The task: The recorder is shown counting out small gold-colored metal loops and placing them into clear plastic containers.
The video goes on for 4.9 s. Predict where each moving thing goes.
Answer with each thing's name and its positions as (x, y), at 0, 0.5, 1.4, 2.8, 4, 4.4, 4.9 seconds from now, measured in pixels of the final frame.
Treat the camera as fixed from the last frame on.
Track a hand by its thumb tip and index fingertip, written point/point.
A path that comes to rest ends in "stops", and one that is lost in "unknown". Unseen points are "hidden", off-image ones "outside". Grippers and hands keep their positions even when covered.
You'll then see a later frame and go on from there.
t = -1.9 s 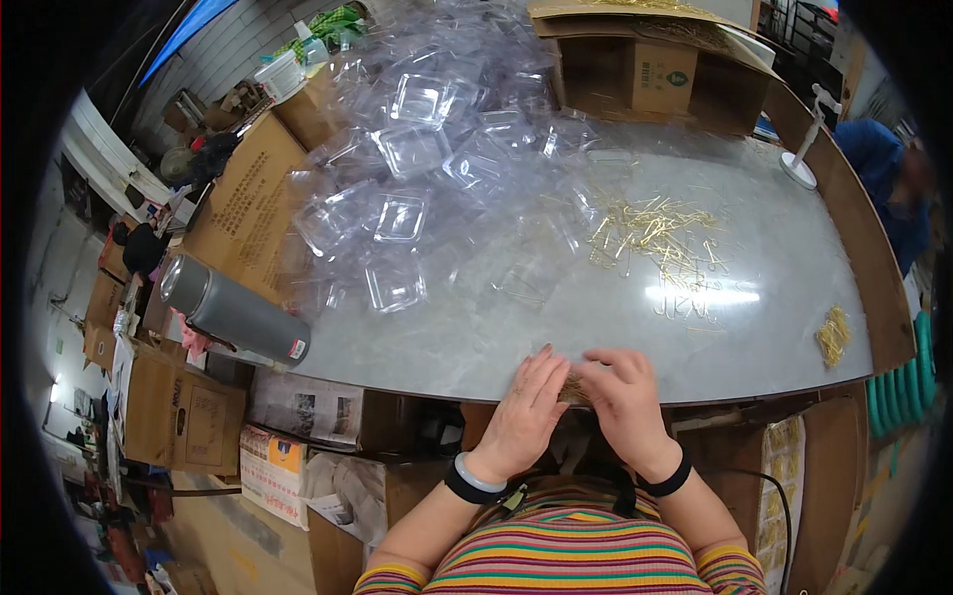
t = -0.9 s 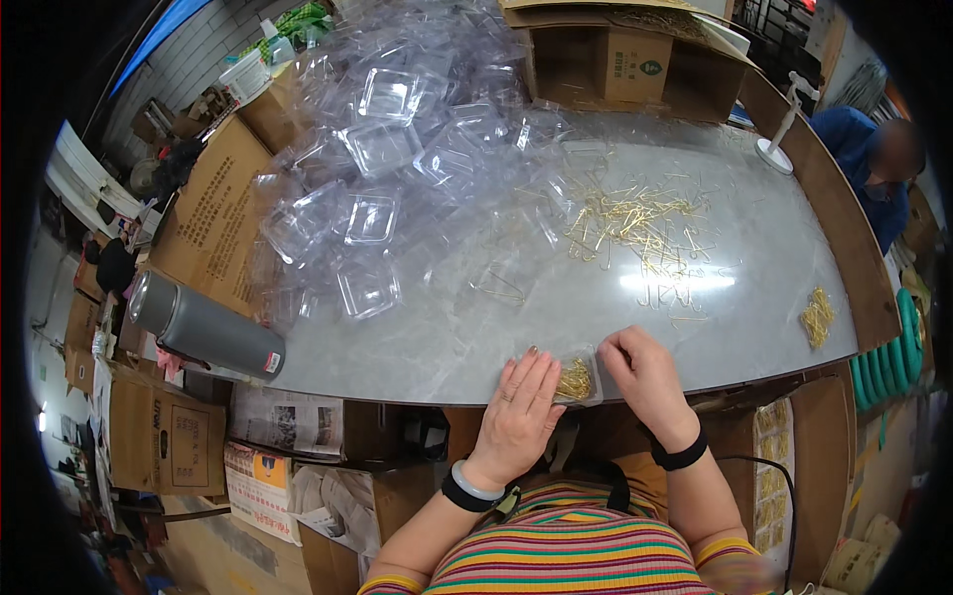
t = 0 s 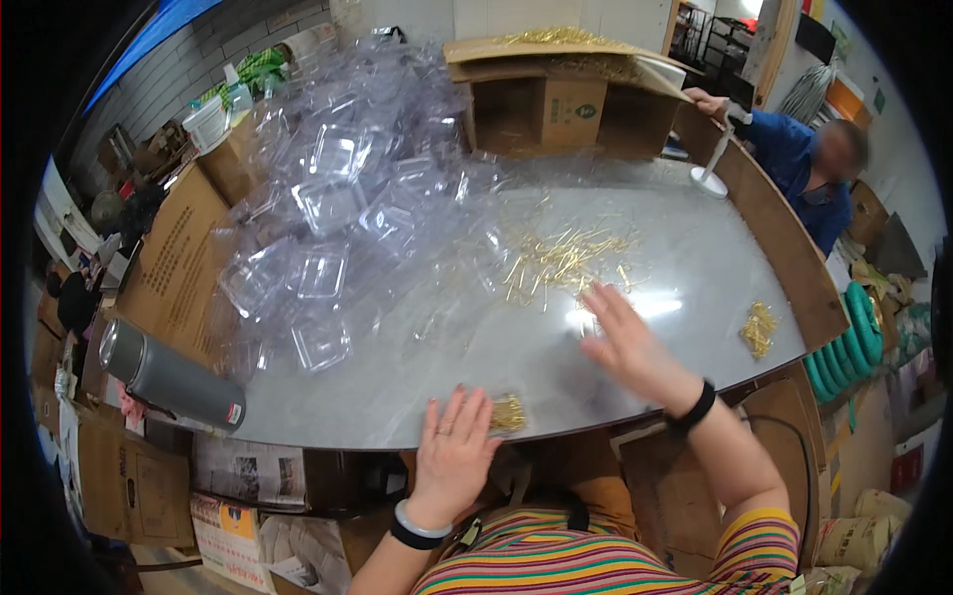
clear plastic container of gold loops: (502, 412) (424, 379) stops
bunch of gold metal loops: (585, 286) (592, 281) (574, 354) (550, 374) (556, 389) (554, 392) (547, 392)
left hand: (491, 442)/(488, 404) (472, 424)/(467, 385) (532, 420)/(517, 369) (547, 408)/(541, 366) (548, 418)/(548, 376) (546, 421)/(547, 376) (545, 419)/(532, 362)
right hand: (581, 351)/(586, 295) (590, 330)/(598, 290) (614, 352)/(621, 312) (567, 327)/(562, 315) (566, 343)/(558, 337) (564, 347)/(558, 336) (585, 403)/(570, 383)

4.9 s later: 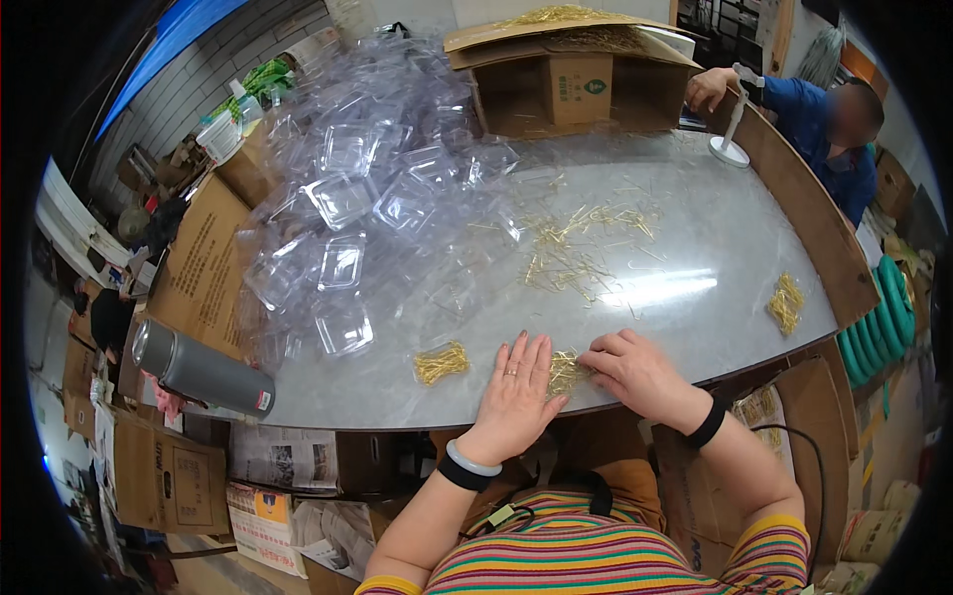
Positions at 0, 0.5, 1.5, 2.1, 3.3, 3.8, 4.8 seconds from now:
bunch of gold metal loops: (564, 370) (558, 374) (542, 370) (537, 372) (534, 378) (553, 374) (553, 373)
left hand: (562, 398)/(545, 340) (555, 397)/(552, 352) (533, 387)/(531, 345) (541, 402)/(524, 323) (521, 384)/(524, 373) (545, 392)/(549, 335) (552, 385)/(549, 335)
right hand: (601, 380)/(584, 360) (577, 372)/(565, 336) (596, 379)/(590, 327) (552, 399)/(538, 347) (543, 397)/(533, 356) (573, 389)/(555, 350) (556, 395)/(557, 341)

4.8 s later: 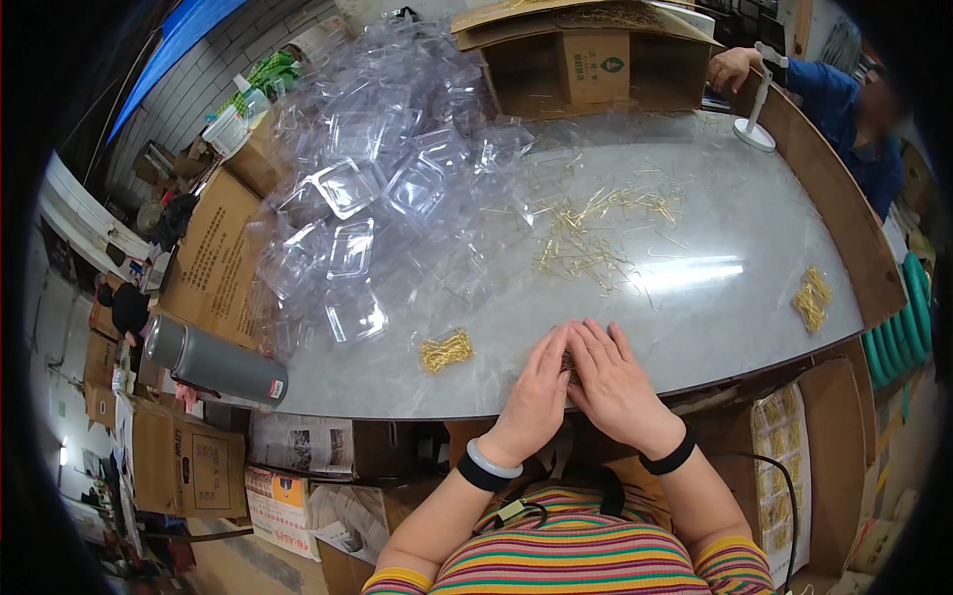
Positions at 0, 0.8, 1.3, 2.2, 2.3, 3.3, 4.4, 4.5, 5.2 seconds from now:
clear plastic container of gold loops: (445, 351) (445, 351) (445, 351) (445, 351) (445, 351) (476, 408) (531, 392) (533, 378) (553, 375)
bunch of gold metal loops: (567, 364) (583, 355) (571, 361) (546, 372) (548, 372) (561, 369) (535, 383) hidden hidden
left hand: (565, 378)/(562, 327) (564, 385)/(570, 340) (559, 381)/(557, 331) (541, 393)/(541, 350) (544, 392)/(544, 351) (448, 419)/(449, 425) (520, 405)/(518, 408) (529, 386)/(505, 363) (550, 394)/(542, 354)
right hand: (569, 388)/(571, 333) (588, 403)/(603, 341) (585, 365)/(586, 311) (572, 387)/(558, 354) (573, 387)/(559, 355) (588, 378)/(574, 352) (555, 394)/(541, 370) (555, 374)/(546, 344) (581, 381)/(573, 349)

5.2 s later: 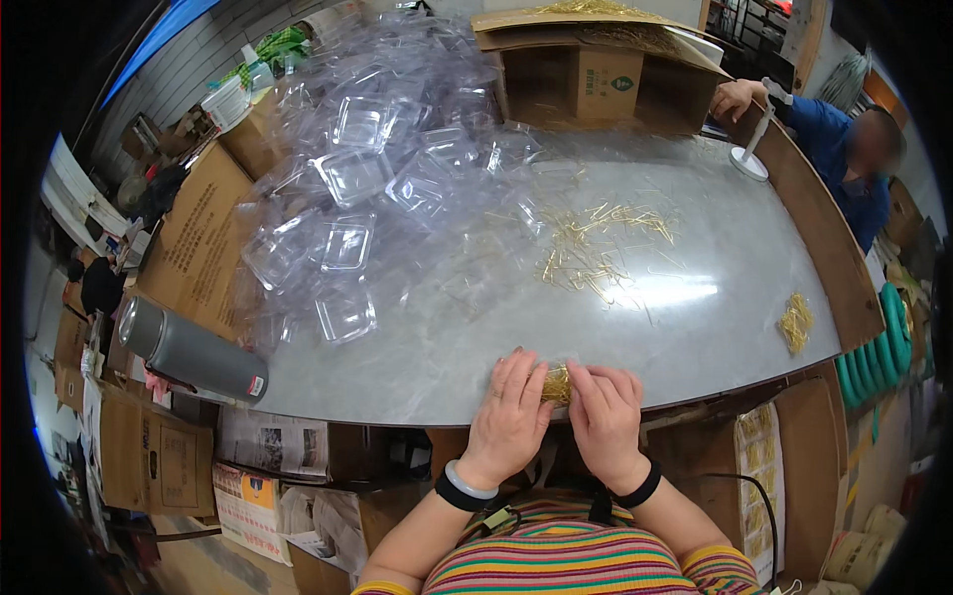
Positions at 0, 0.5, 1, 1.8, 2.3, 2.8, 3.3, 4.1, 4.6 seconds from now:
clear plastic container of gold loops: (554, 385) (551, 392) (548, 387) (531, 392) (542, 379) (549, 372) (545, 378) (526, 375) (754, 348)
left hand: (548, 404)/(543, 364) (543, 407)/(544, 364) (534, 406)/(531, 352) (541, 410)/(521, 354) (533, 395)/(529, 350) (532, 382)/(528, 346) (546, 392)/(536, 347) (545, 413)/(496, 332) (531, 406)/(487, 338)
right hand: (580, 392)/(577, 360) (547, 415)/(558, 361) (546, 413)/(560, 363) (546, 410)/(536, 368) (551, 402)/(551, 350) (555, 401)/(567, 340) (551, 402)/(555, 346) (538, 399)/(537, 354) (740, 364)/(763, 345)

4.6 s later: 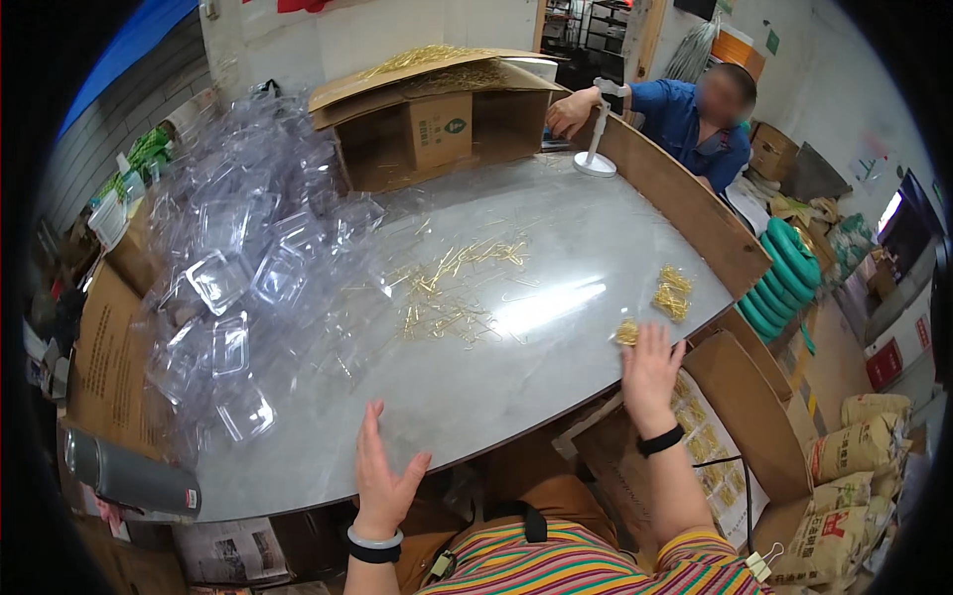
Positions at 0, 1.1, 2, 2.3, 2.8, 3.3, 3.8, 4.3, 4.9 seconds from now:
clear plastic container of gold loops: (631, 333) (652, 299) stops
bunch of gold metal loops: (439, 305) (429, 304) (452, 379) (432, 377) (445, 387) (426, 394) (431, 405) (439, 407) (449, 408)
empty clear plastic container: (341, 365) (341, 365) (341, 365) (341, 365) (341, 365) (341, 365) (361, 347) (339, 385) (339, 385)
left hand: (427, 455)/(369, 405) (429, 442)/(394, 407) (428, 444)/(412, 418) (453, 438)/(452, 419) (436, 444)/(402, 391) (453, 432)/(434, 391) (457, 430)/(443, 403) (460, 432)/(414, 387) (456, 434)/(424, 392)
right hand: (626, 351)/(644, 326) (426, 339)/(417, 299) (520, 351)/(526, 311) (454, 421)/(453, 374) (501, 406)/(482, 369) (462, 341)/(449, 334) (417, 377)/(391, 378) (452, 352)/(440, 337) (475, 407)/(446, 376)

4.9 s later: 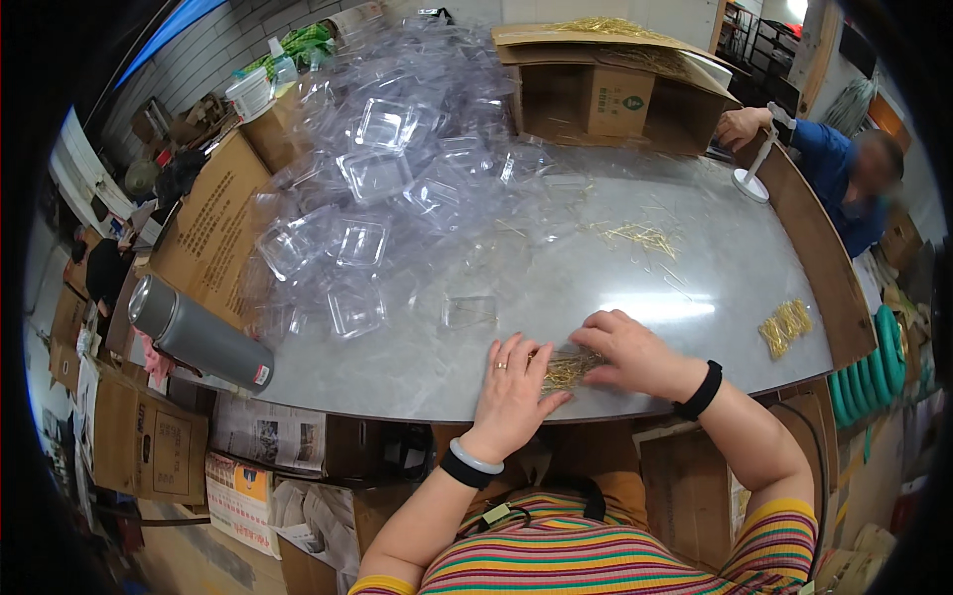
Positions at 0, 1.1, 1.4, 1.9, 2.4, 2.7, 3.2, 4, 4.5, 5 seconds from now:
bunch of gold metal loops: (567, 369) (563, 374) (561, 378) (546, 377) (557, 380) (560, 388) (544, 377) (559, 372) stops
left hand: (562, 397)/(548, 345) (564, 393)/(552, 341) (549, 402)/(549, 346) (540, 403)/(531, 343) (552, 410)/(544, 347) (556, 400)/(562, 357) (535, 404)/(533, 340) (551, 395)/(551, 350) stops
right hand: (590, 376)/(576, 338) (585, 384)/(572, 351) (584, 405)/(580, 356) (570, 394)/(566, 359) (581, 394)/(571, 366) (569, 410)/(561, 346) (564, 400)/(561, 366) (571, 382)/(568, 343) (578, 381)/(576, 357) (577, 379)/(578, 347)

